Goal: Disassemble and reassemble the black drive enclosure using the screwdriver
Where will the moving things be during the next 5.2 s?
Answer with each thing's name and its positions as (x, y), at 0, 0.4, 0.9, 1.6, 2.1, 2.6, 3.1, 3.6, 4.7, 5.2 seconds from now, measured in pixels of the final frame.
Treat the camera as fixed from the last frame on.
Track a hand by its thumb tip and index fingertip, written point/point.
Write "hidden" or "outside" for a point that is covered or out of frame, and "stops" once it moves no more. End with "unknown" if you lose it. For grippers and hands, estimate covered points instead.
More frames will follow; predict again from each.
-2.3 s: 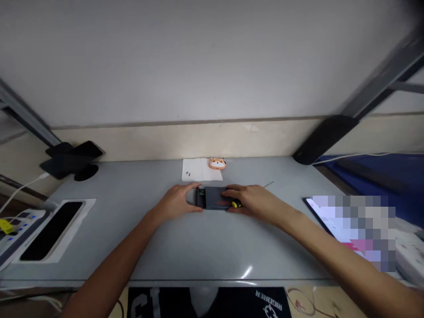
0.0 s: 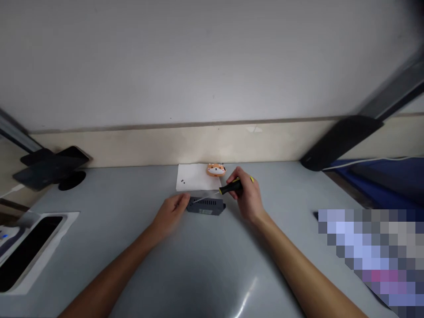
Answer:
black and yellow screwdriver: (227, 189) (227, 188) (226, 188) (211, 181) (209, 183) (228, 184) (232, 186) (232, 186) (232, 181) (216, 180)
dark enclosure cover with red lettering: (205, 204) (206, 200) (207, 200) (206, 197) (204, 200) (193, 198) (199, 199) (198, 199) (202, 198) (201, 208)
black enclosure base with green circuit board: (205, 211) (206, 209) (206, 209) (207, 208) (203, 210) (193, 207) (202, 207) (202, 208) (203, 207) (201, 210)
small black screw: (182, 181) (182, 181) (182, 181) (182, 181) (182, 181) (198, 190) (205, 200) (206, 200) hidden hidden
left hand: (188, 193)/(186, 211) (188, 197)/(194, 195) (191, 207)/(196, 204) (190, 207)/(195, 204) (186, 207)/(193, 201) (182, 203)/(190, 189) (195, 205)/(203, 197) (193, 205)/(203, 203) (192, 208)/(206, 200) (191, 202)/(191, 198)
right hand: (237, 168)/(229, 182) (233, 169)/(228, 183) (235, 169)/(228, 183) (216, 177)/(213, 181) (214, 178)/(211, 181) (236, 170)/(233, 177) (237, 172)/(236, 179) (237, 172)/(236, 179) (239, 170)/(239, 175) (219, 177)/(216, 178)

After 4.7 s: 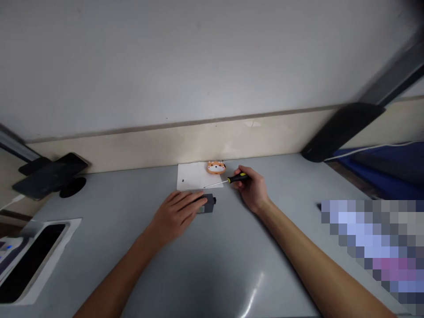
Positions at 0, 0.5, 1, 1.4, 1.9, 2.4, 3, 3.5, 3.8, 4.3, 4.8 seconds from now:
black and yellow screwdriver: (232, 179) (216, 180) (206, 185) (210, 180) (220, 180) (217, 187) (219, 188) (219, 188) (219, 188) (218, 180) (206, 183)
dark enclosure cover with red lettering: (203, 199) (203, 209) (203, 212) (205, 211) (204, 207) stops
small black screw: (183, 180) (183, 180) (183, 180) (186, 176) (188, 183) (187, 197) (187, 198) (189, 200) (188, 199) hidden hidden
left hand: (194, 210)/(207, 201) (193, 204)/(193, 199) (197, 228)/(197, 192) (196, 221)/(197, 195) (190, 198)/(194, 208) (194, 211)/(196, 200) (192, 214)/(190, 195) (192, 214)/(190, 198) (191, 213)/(190, 199) (194, 214)/(192, 202) (193, 212)/(189, 202)
right hand: (239, 168)/(239, 173) (218, 176)/(216, 178) (206, 187)/(203, 184) (212, 180)/(208, 178) (227, 168)/(221, 176) (225, 176)/(223, 182) (226, 176)/(225, 183) (226, 177)/(224, 183) (226, 176)/(223, 183) (224, 172)/(220, 179) (209, 185)/(205, 183)

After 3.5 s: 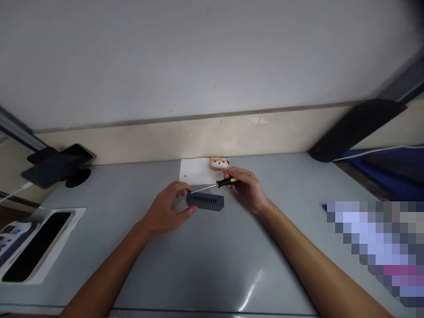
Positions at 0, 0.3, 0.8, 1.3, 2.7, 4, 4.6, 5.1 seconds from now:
black and yellow screwdriver: (222, 183) (221, 183) (221, 175) (209, 177) (246, 180) (267, 162) (246, 204) (244, 207)
dark enclosure cover with red lettering: (205, 201) (206, 202) (206, 201) (205, 199) (215, 203) (206, 201) (211, 203) (211, 204)
small black screw: (185, 176) (185, 176) (185, 176) (185, 176) (219, 194) hidden hidden hidden
left hand: (193, 207)/(191, 191) (193, 206)/(192, 192) (195, 207)/(194, 196) (194, 205)/(190, 196) (218, 202)/(219, 196) (199, 201)/(196, 191) (201, 193)/(204, 192) (189, 189)/(190, 181)
right hand: (229, 171)/(227, 178) (229, 171)/(226, 178) (228, 167)/(223, 174) (211, 179)/(207, 178) (253, 172)/(253, 174) (281, 143)/(269, 155) (231, 199)/(240, 207) (228, 205)/(236, 212)

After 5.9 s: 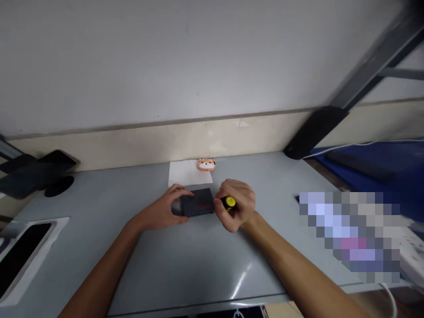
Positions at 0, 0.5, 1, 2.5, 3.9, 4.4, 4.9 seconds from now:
black and yellow screwdriver: (228, 202) (233, 197) (233, 200) (211, 216) (211, 210) (217, 200) (218, 191)
left hand: (188, 220)/(196, 197) (188, 219)/(195, 198) (189, 220)/(197, 195) (187, 220)/(195, 195) (185, 224)/(195, 195) (186, 225)/(194, 202) (192, 213)/(192, 211)
right hand: (216, 202)/(222, 208) (222, 196)/(227, 202) (222, 195)/(228, 203) (200, 210)/(202, 218) (200, 204)/(203, 210) (209, 194)/(210, 202) (222, 176)/(220, 186)

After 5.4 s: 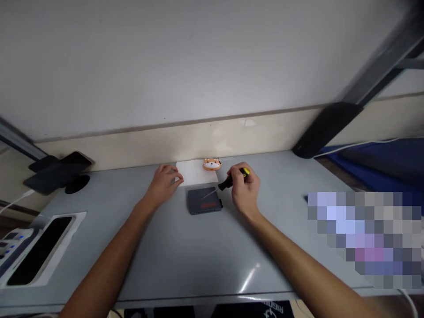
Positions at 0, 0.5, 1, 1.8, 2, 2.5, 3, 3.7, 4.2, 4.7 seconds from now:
black and yellow screwdriver: (227, 183) (231, 179) (237, 175) (214, 189) (214, 189) (230, 174) stops
dark enclosure cover with red lettering: (204, 201) (204, 201) (199, 205) (183, 215) (183, 216) (193, 223) (209, 224) stops
left hand: (184, 181)/(185, 182) (179, 177)/(183, 175) (191, 202)/(189, 184) (184, 194)/(190, 196) (185, 195)/(191, 197) (196, 205)/(197, 201) (204, 196)/(202, 191) (182, 174)/(182, 176) stops
right hand: (233, 169)/(230, 177) (236, 166)/(233, 174) (244, 162)/(242, 169) (211, 179)/(213, 185) (213, 179)/(214, 184) (230, 163)/(230, 170) (231, 161)/(228, 168) (230, 162)/(229, 169) (227, 164)/(227, 171) (231, 162)/(229, 169)

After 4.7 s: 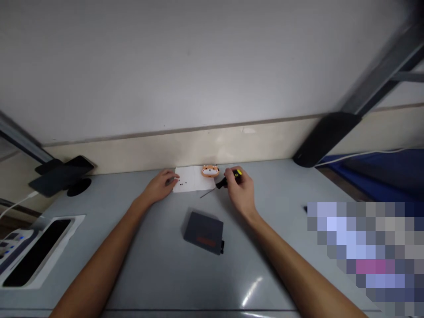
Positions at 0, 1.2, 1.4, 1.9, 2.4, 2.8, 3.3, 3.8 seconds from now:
black and yellow screwdriver: (223, 182) (226, 191) (224, 191) (210, 198) (217, 193) (222, 188) (215, 190) (216, 188)
dark enclosure cover with red lettering: (204, 232) (207, 216) (205, 216) (204, 216) (218, 213) (228, 212) (223, 213) (223, 213)
black enclosure base with green circuit board: hidden hidden (188, 218) (188, 219) (191, 214) (194, 212) stops
left hand: (177, 180)/(180, 180) (196, 233)/(199, 209) (196, 232)/(198, 210) (197, 235)/(197, 206) (189, 226)/(192, 203) (188, 220)/(193, 202) (190, 212)/(194, 207) (190, 209)/(192, 210)
right hand: (227, 169)/(226, 176) (217, 182)/(223, 191) (218, 180)/(224, 190) (206, 188)/(209, 195) (215, 182)/(218, 190) (221, 175)/(222, 182) (216, 178)/(216, 185) (219, 173)/(217, 182)

